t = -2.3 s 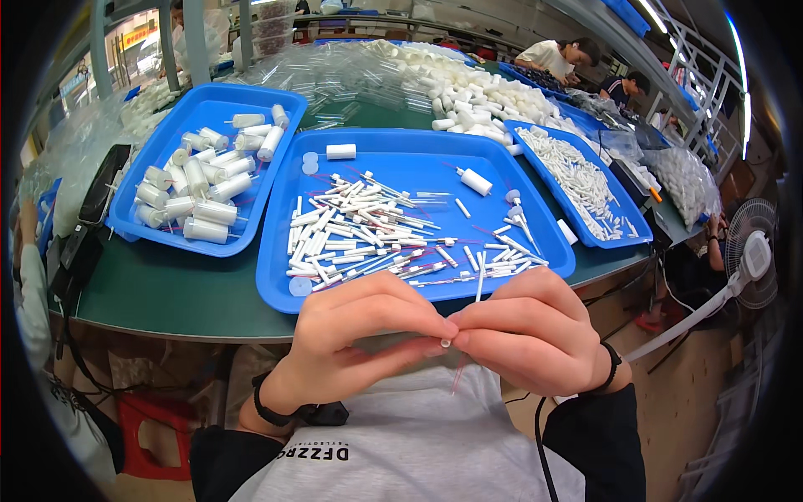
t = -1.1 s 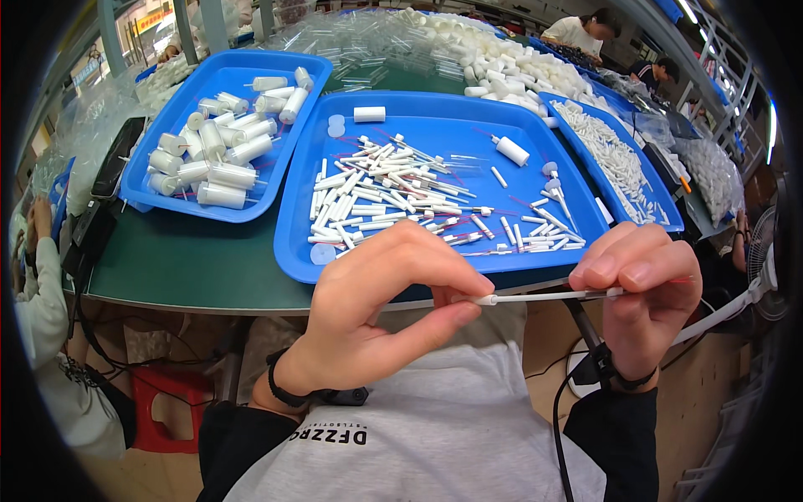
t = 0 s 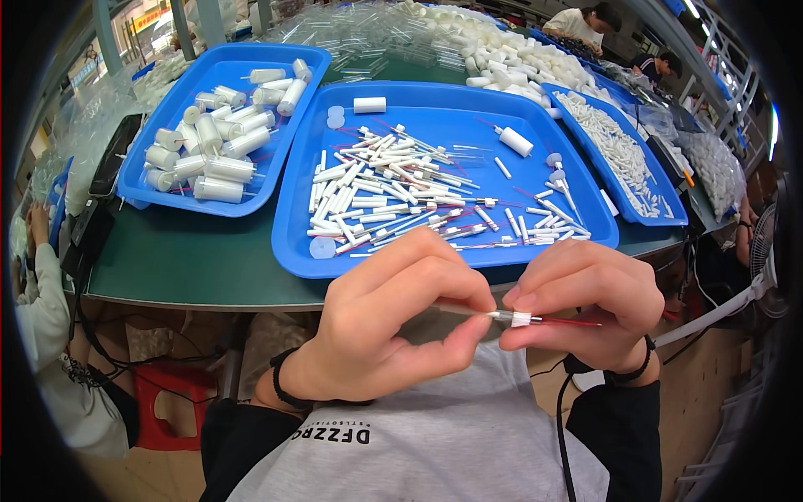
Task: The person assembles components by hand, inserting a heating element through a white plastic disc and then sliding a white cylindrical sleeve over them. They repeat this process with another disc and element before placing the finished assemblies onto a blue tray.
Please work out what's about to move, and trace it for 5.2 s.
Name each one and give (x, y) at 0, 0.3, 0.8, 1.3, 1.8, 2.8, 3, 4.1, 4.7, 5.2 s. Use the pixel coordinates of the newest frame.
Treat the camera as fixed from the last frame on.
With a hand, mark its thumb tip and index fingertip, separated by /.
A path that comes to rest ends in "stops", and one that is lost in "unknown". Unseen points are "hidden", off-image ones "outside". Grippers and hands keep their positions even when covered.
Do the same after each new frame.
heating element with red wire: (521, 319) (522, 312) (458, 322) (296, 163) (294, 164) (351, 200) (372, 222) (454, 307) (449, 312) (488, 293)
thin white cylindrical sleeve: (467, 310) (491, 308) (440, 317) hidden hidden hidden hidden hidden hidden hidden
translucent white plastic disc: (336, 122) (336, 122) (336, 122) (336, 122) (346, 110) (365, 87) (501, 170) (519, 265) (506, 264) (523, 269)
left hand: (473, 326)/(482, 302) (484, 323)/(480, 289) (417, 318)/(422, 292) (278, 184)/(276, 179) (287, 186)/(283, 179) (342, 233)/(336, 190) (370, 276)/(415, 224) (409, 331)/(468, 280) (409, 338)/(462, 282) (462, 318)/(482, 281)
right hand: (500, 342)/(524, 301) (501, 337)/(527, 294) (499, 380)/(491, 318) (408, 172)/(407, 158) (337, 127)/(335, 120) (372, 92)/(359, 83) (519, 185)/(492, 149) (533, 290)/(522, 240) (519, 291)/(512, 239) (533, 288)/(535, 245)

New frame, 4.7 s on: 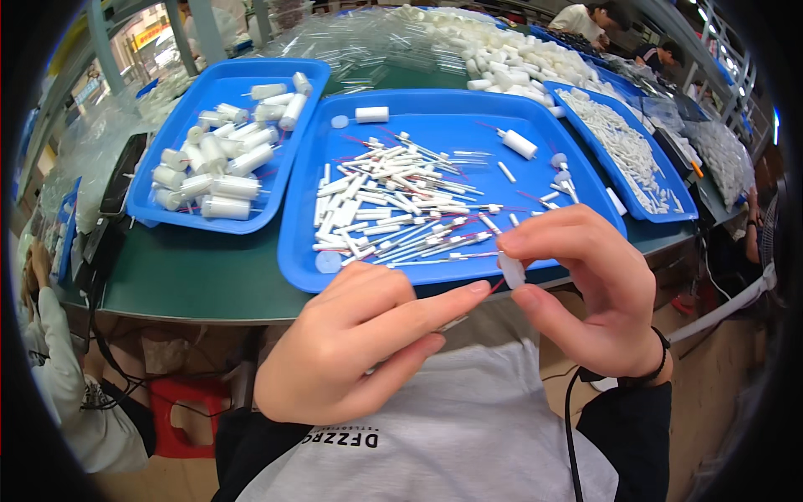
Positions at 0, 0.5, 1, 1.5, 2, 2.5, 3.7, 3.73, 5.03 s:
heating element with red wire: (457, 319) (512, 289) (546, 257) (549, 269) (549, 263) (504, 297) (490, 282) (490, 283) (509, 171)
translucent white plastic disc: (512, 270) (526, 277) (557, 262) (557, 288) (560, 272) (524, 301) (510, 283) (508, 284) (505, 175)
left hand: (418, 344)/(469, 289) (470, 325)/(489, 288) (517, 319)/(507, 292) (518, 316)/(494, 314) (523, 317)/(519, 313) (491, 317)/(492, 298) (479, 296)/(481, 273) (479, 295)/(482, 272) (451, 319)/(472, 277)
right hand: (526, 297)/(516, 246) (540, 293)/(542, 249) (562, 272)/(556, 238) (552, 291)/(563, 275) (560, 292)/(574, 257) (515, 326)/(540, 297) (523, 295)/(527, 279) (522, 296)/(526, 279) (589, 195)/(589, 176)

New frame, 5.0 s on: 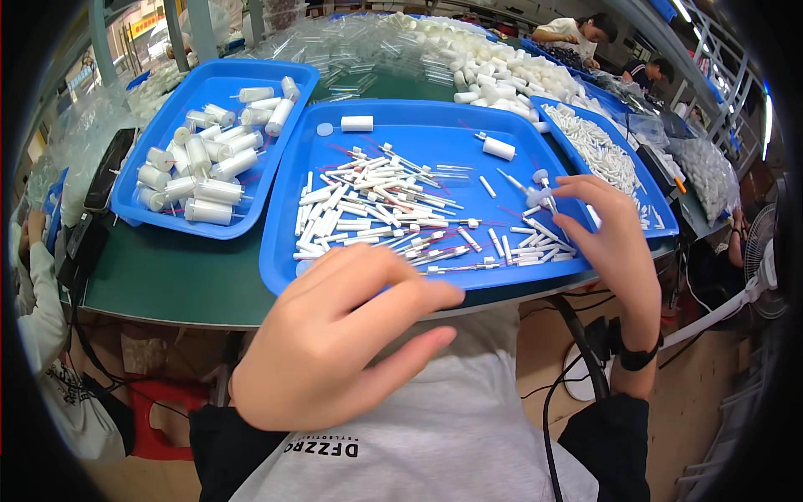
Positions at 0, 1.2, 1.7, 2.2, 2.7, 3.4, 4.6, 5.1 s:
left hand: (425, 336)/(446, 296) (238, 372)/(222, 361) (238, 370)/(235, 365) (241, 382)/(244, 372) (255, 394)/(259, 383) (251, 390)/(253, 378) outside/(685, 263) unknown
right hand: (568, 213)/(568, 194) (579, 415)/(591, 409) (579, 405)/(592, 400) (583, 395)/(585, 414) (579, 411)/(584, 419) (589, 416)/(598, 415) (461, 259)/(487, 248) (540, 208)/(546, 190)

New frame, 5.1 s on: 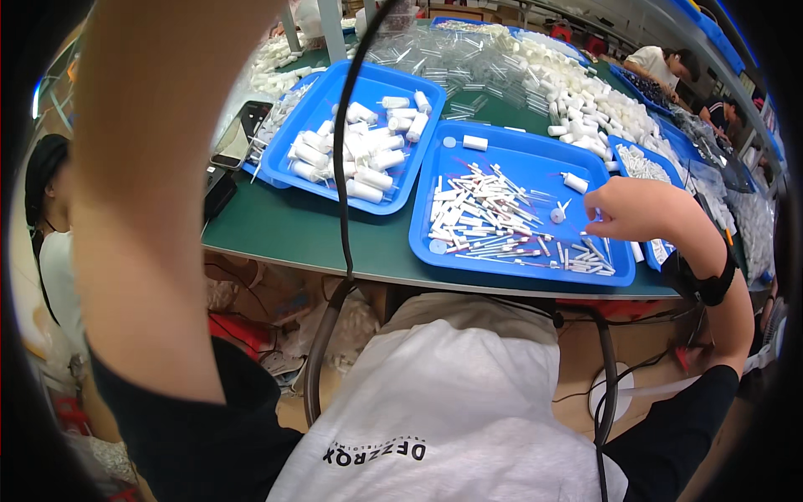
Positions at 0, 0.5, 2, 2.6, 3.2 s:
left hand: (619, 49)/(609, 42) (524, 238)/(492, 217) (485, 118)/(459, 123) (476, 96)/(458, 105) (263, 95)/(242, 77)
right hand: (591, 233)/(599, 221) (581, 244)/(585, 236) (501, 175)/(514, 181) (500, 176)/(509, 175) (616, 261)/(623, 253)

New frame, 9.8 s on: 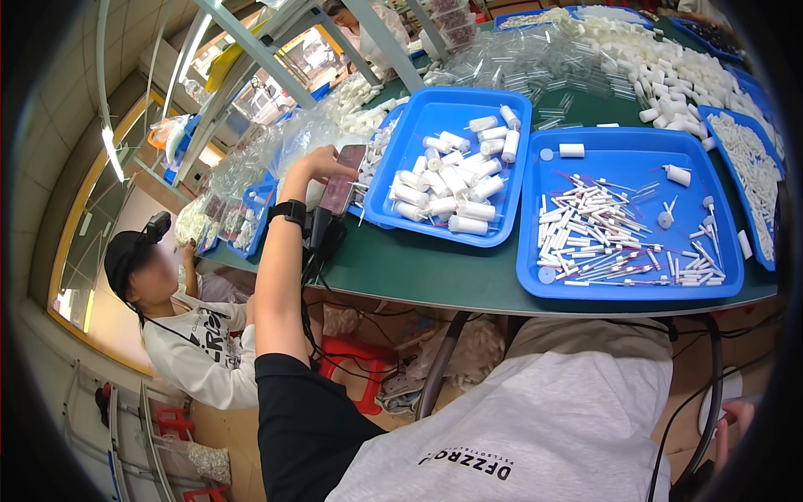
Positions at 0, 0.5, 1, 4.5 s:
black smartphone: (343, 178) (344, 177) (346, 170) (317, 184)
left hand: (356, 177)/(337, 160) (360, 169)/(339, 164) (362, 159)/(338, 164) (553, 333)/(555, 319)

